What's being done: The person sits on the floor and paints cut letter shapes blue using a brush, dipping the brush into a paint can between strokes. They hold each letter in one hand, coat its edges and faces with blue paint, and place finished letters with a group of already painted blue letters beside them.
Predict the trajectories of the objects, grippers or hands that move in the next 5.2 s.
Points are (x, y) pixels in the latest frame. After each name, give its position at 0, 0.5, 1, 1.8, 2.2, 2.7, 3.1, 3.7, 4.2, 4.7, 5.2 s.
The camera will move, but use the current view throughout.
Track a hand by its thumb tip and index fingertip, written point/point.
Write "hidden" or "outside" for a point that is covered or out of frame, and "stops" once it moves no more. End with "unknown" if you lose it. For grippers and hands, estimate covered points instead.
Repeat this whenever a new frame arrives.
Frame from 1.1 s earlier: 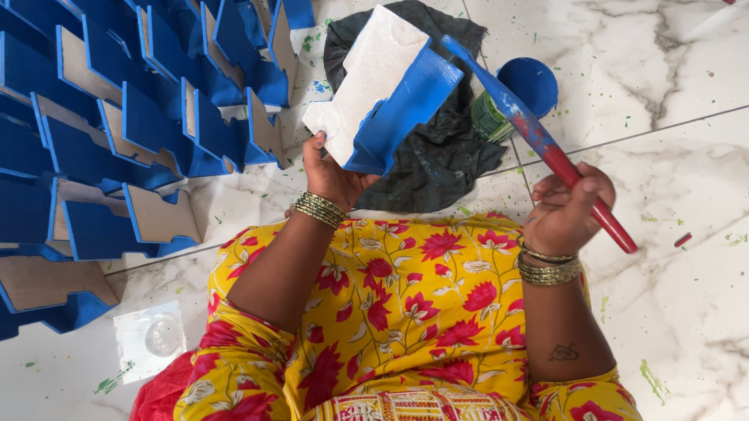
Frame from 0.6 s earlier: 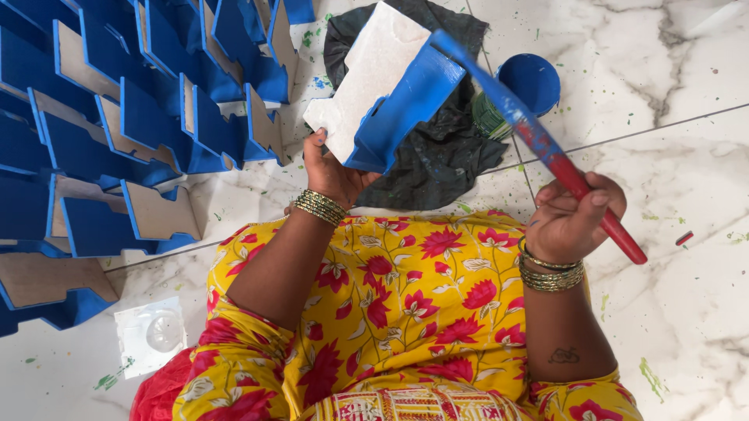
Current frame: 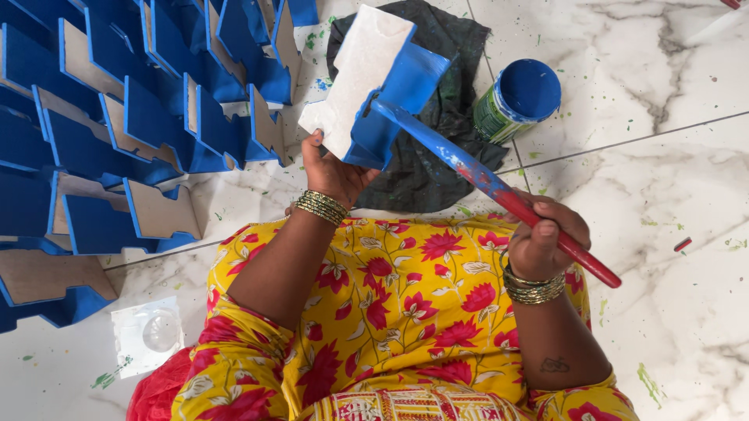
left hand: (316, 130)/(356, 135) (313, 130)/(360, 133) (312, 129)/(362, 133) (314, 129)/(363, 133) (314, 129)/(360, 131) (315, 129)/(361, 131) (300, 130)/(360, 133) (298, 131)/(357, 132) (293, 131)/(353, 132) (275, 129)/(328, 124) (277, 131)/(331, 124)
right hand: (547, 227)/(545, 204) (514, 203)/(511, 190) (516, 198)/(511, 186) (519, 222)/(512, 204) (528, 201)/(520, 189) (536, 191)/(526, 183) (524, 201)/(513, 192) (499, 222)/(496, 210) (470, 240)/(480, 231) (433, 259)/(439, 255) (438, 261)/(446, 255)

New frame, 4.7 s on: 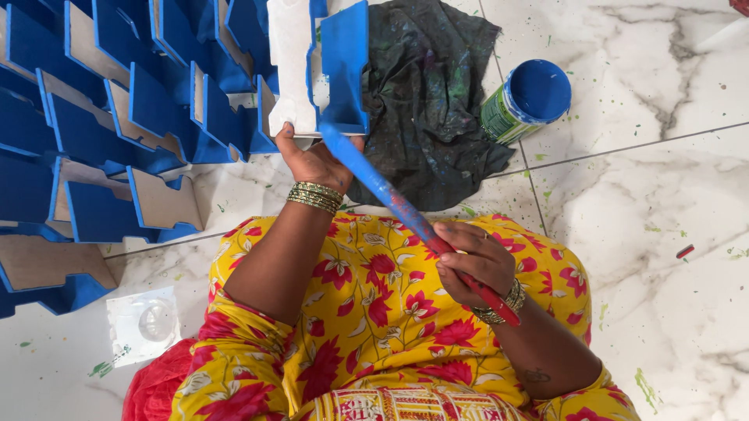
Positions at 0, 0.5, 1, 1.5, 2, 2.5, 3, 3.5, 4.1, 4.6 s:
right hand: (436, 258)/(443, 254) (441, 261)/(450, 255) (445, 265)/(453, 259) (461, 252)/(470, 244) (457, 249)/(465, 244) (461, 241)/(468, 235) (483, 238)/(489, 232) (477, 238)/(482, 232) (482, 232)/(486, 225) (502, 230)/(507, 222)

